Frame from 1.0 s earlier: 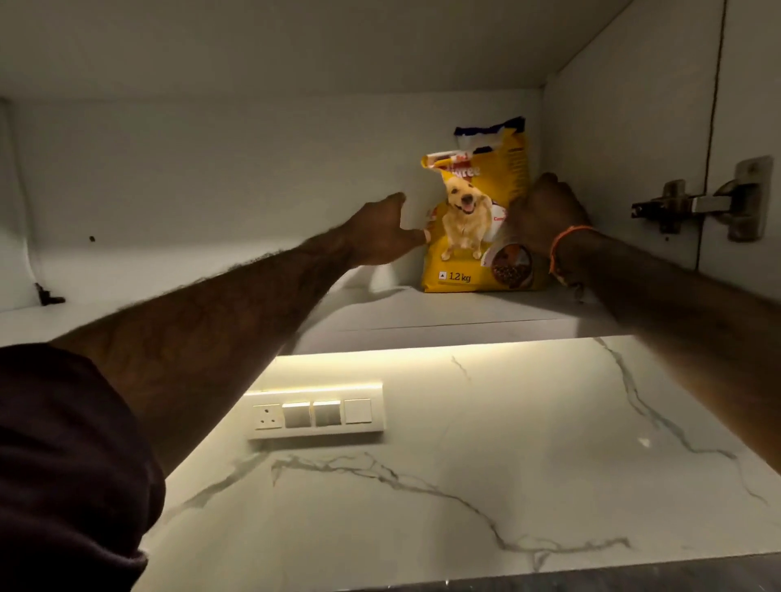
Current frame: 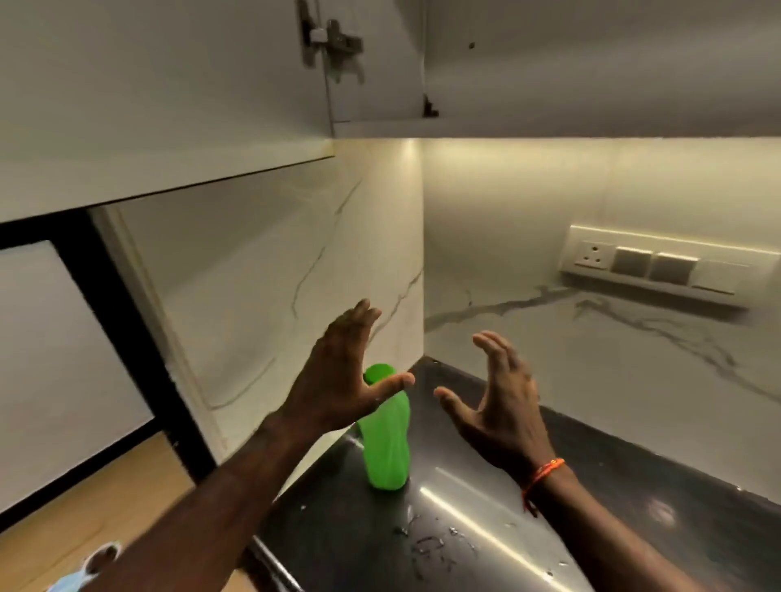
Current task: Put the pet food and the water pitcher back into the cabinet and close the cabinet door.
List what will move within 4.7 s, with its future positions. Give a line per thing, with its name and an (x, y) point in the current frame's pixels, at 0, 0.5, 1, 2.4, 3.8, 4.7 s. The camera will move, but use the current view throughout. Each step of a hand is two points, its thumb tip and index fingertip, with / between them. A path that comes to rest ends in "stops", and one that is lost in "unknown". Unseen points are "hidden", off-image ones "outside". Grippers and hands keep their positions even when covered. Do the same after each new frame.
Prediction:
green water bottle: (386, 430) (381, 425) (411, 348) outside outside outside
left hand: (410, 378)/(374, 309) (392, 423)/(361, 370) (424, 325)/(407, 282) outside unknown
right hand: (440, 390)/(473, 338) (371, 448)/(404, 381) (400, 370)/(453, 273) outside unknown

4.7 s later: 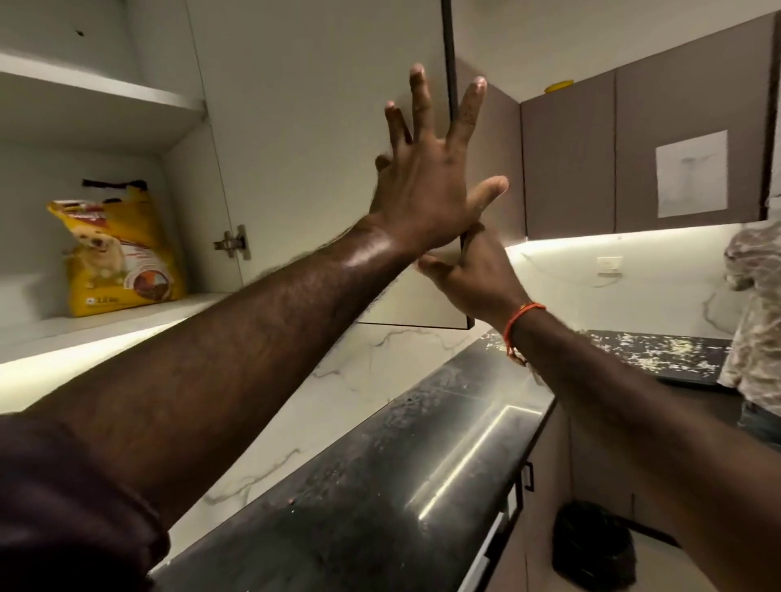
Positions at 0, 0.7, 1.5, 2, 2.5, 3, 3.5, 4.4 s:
brown cabinet door with instruction sheet: (332, 153) (284, 179) (110, 175) (131, 186) (2, 203) stops
left hand: (502, 184)/(468, 87) (279, 189)/(265, 80) outside outside unknown
right hand: (413, 254)/(449, 211) (215, 319)/(233, 233) outside outside unknown

